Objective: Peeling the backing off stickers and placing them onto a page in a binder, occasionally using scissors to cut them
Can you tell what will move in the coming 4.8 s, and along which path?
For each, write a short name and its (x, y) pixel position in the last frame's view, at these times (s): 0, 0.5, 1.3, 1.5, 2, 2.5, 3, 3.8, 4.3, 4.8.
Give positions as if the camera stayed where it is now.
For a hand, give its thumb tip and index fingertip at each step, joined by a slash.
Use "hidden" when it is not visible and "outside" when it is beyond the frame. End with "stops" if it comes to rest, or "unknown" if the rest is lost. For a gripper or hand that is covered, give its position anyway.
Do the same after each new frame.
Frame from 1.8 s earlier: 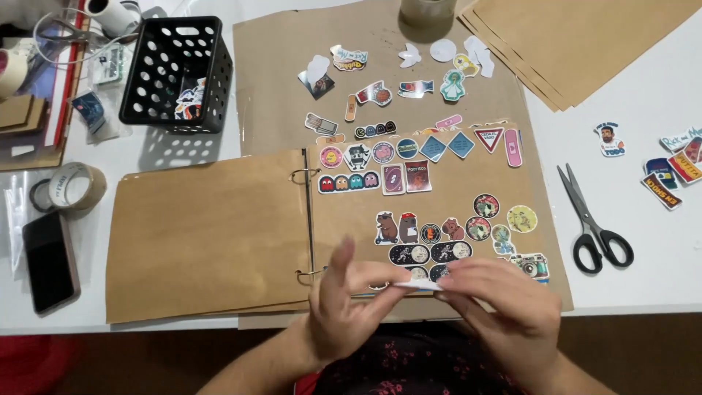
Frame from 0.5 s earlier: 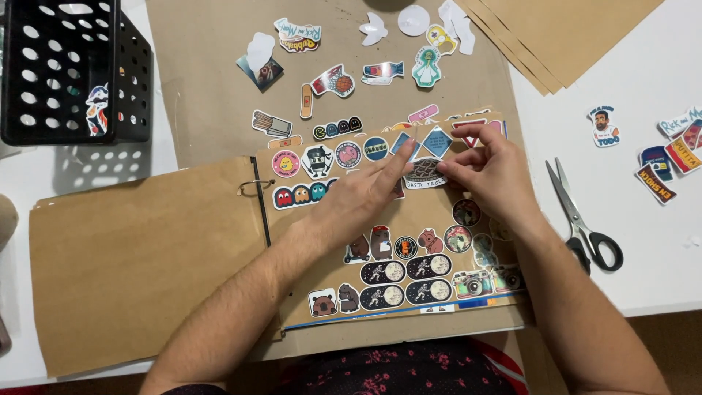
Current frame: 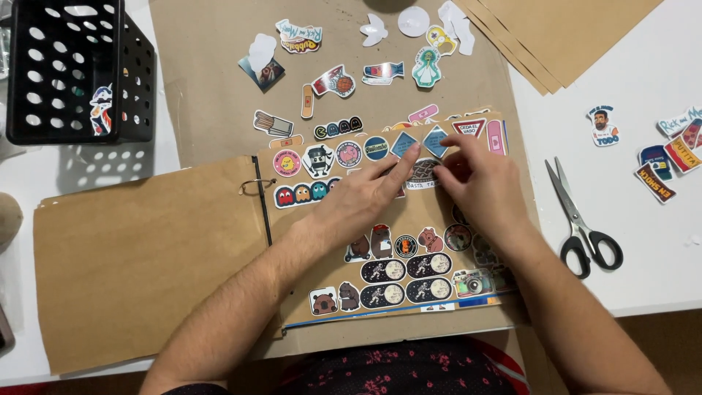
oval pie sticker: (423, 173) (416, 178) (414, 223) stops
small piece of clear tape: hidden hidden outside (397, 389) (372, 382) outside outside outside outside outside
left hand: (396, 188)/(416, 145) (393, 202)/(409, 137) outside (392, 391)/outside outside outside outside outside outside outside/(368, 340)
right hand: (438, 169)/(443, 142) (433, 187)/(430, 184) (422, 373)/(406, 320) (404, 388)/(407, 375) (418, 366)/(422, 365) outside outside outside outside outside

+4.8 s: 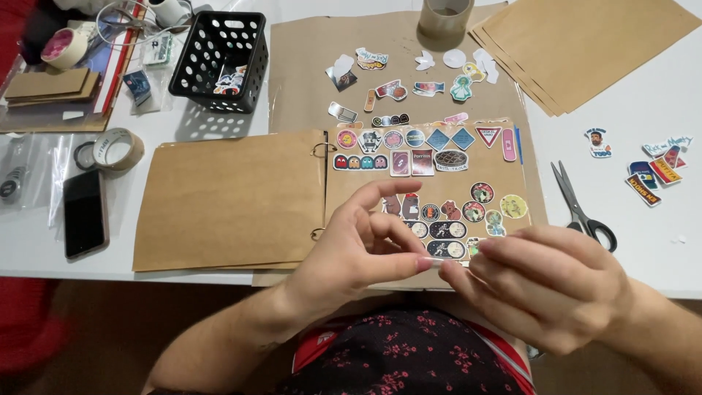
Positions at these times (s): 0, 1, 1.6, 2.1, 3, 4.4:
black-handled scissors: (579, 215) (579, 215) (579, 215) (579, 215) (479, 307) (476, 310)
small piece of clear tape: (437, 262) (446, 263) (453, 240) (447, 232) (450, 235) (438, 242)
left hand: (432, 264)/(424, 190) (442, 287)/(439, 245) (442, 243)/(443, 240) (435, 233)/(438, 225) (441, 236)/(449, 227) (437, 242)/(447, 203)
right hand: (466, 268)/(449, 268) (448, 275)/(458, 272) (506, 246)/(500, 203) (584, 250)/(608, 219) (445, 334)/(462, 313) (481, 365)/(474, 352)

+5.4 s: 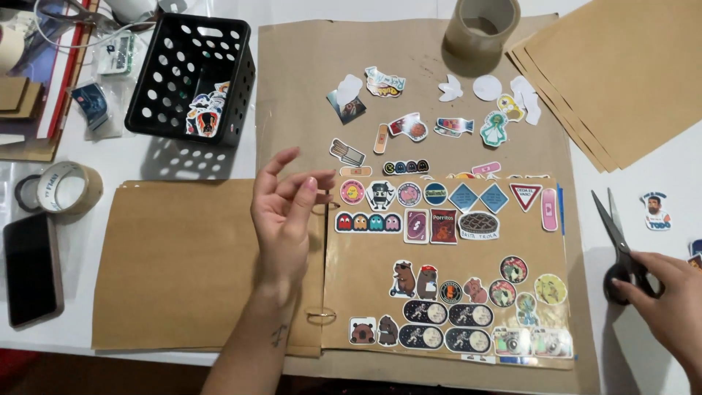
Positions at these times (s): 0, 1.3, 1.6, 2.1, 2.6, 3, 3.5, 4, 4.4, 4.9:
rectangular portrait sticker: (347, 106) hidden (333, 109) (339, 183) (343, 186) (353, 197) (400, 176) (532, 229) (523, 230) (519, 230)
Bubbaloo logo sticker: (349, 89) (339, 80) (299, 52) stops
left hand: (312, 180)/(295, 152) (292, 174)/(267, 149) (305, 178)/(284, 149) (317, 186)/(316, 146) (336, 189)/(302, 141) (352, 205)/(308, 145) (338, 201)/(297, 146) (338, 183)/(311, 149) (340, 189)/(314, 150) (445, 266)/(440, 190)
right hand: (618, 282)/(633, 250) (348, 85)/(342, 86) (348, 121)/(342, 115) (341, 208)/(331, 213) (339, 206)/(332, 177) (354, 200)/(352, 196) (415, 177)/(408, 155) (543, 231)/(549, 207) (537, 233)/(549, 206) (535, 232)/(548, 204)

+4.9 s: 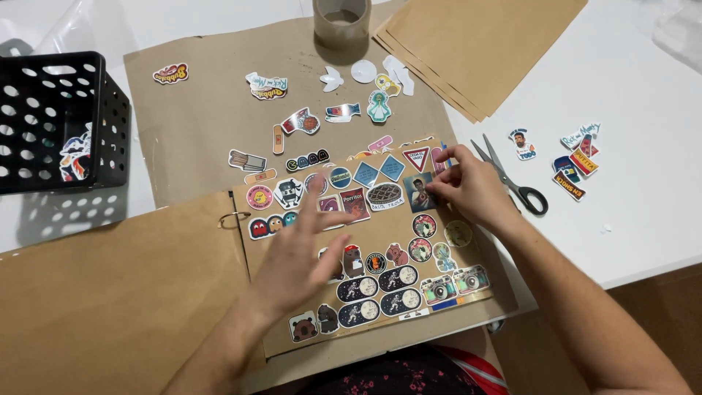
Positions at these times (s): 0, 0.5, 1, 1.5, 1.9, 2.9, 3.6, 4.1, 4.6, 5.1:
left hand: (347, 240)/(319, 172) (429, 251)/(425, 179) (435, 255)/(421, 167) (394, 221)/(407, 206) (400, 360)/(411, 332) (388, 325)/(393, 314) (276, 234)/(252, 200) (278, 129)/(273, 120) (308, 131)/(295, 115) (259, 153)/(251, 148)
right hand: (431, 190)/(435, 162) (433, 190)/(437, 165) (431, 203)/(428, 195) (436, 186)/(428, 183) (450, 346)/(437, 316) (409, 306)/(399, 294) (469, 159)/(455, 142) (463, 133)/(465, 124) (462, 135)/(464, 124) (433, 168)/(427, 155)

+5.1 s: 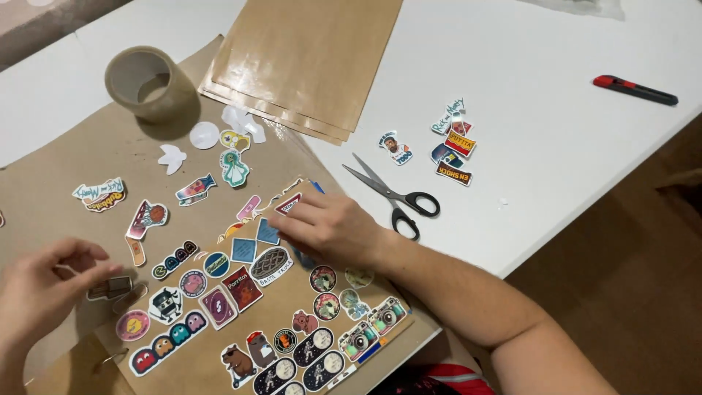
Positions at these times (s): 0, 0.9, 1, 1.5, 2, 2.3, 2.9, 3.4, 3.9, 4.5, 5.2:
churros sticker: (110, 287) (110, 287) (110, 287) (70, 282) (264, 372) (265, 377) (274, 389) outside (332, 243) (338, 241) (332, 242)
left hand: (117, 267)/(107, 264) (100, 252)/(81, 253) (95, 272)/(77, 259) (85, 282)/(74, 277) outside outside (271, 393)/(264, 387) outside/(266, 392) (322, 298)/(297, 274) (369, 290)/(342, 248) (373, 293)/(346, 250)
right hand: (280, 233)/(270, 220) (291, 213)/(277, 208) (291, 211)/(274, 207) (318, 157)/(331, 133) (306, 368)/(299, 362) (299, 356)/(292, 353) (307, 352)/(296, 356) (287, 381)/(275, 371) (342, 229)/(341, 219) (352, 231)/(355, 212) (348, 233)/(345, 221)

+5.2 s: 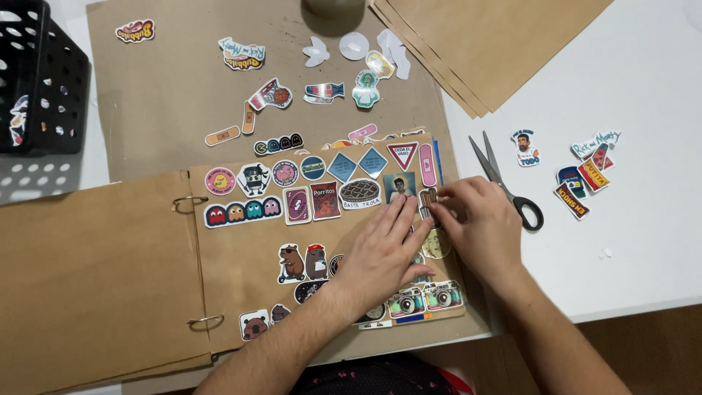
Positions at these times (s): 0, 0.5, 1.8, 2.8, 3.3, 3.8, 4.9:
churros sticker: (429, 205) (426, 209) (424, 217) stops
left hand: (437, 273)/(430, 221) (439, 281)/(427, 224) (431, 253)/(428, 233) outside/(11, 173) (9, 154)/(24, 160) outside outside
right hand: (437, 207)/(441, 194) (449, 222)/(437, 218) (441, 212)/(429, 213) (452, 213)/(427, 203) (47, 164)/(20, 154) (49, 133)/(23, 126) (43, 139)/(35, 137)

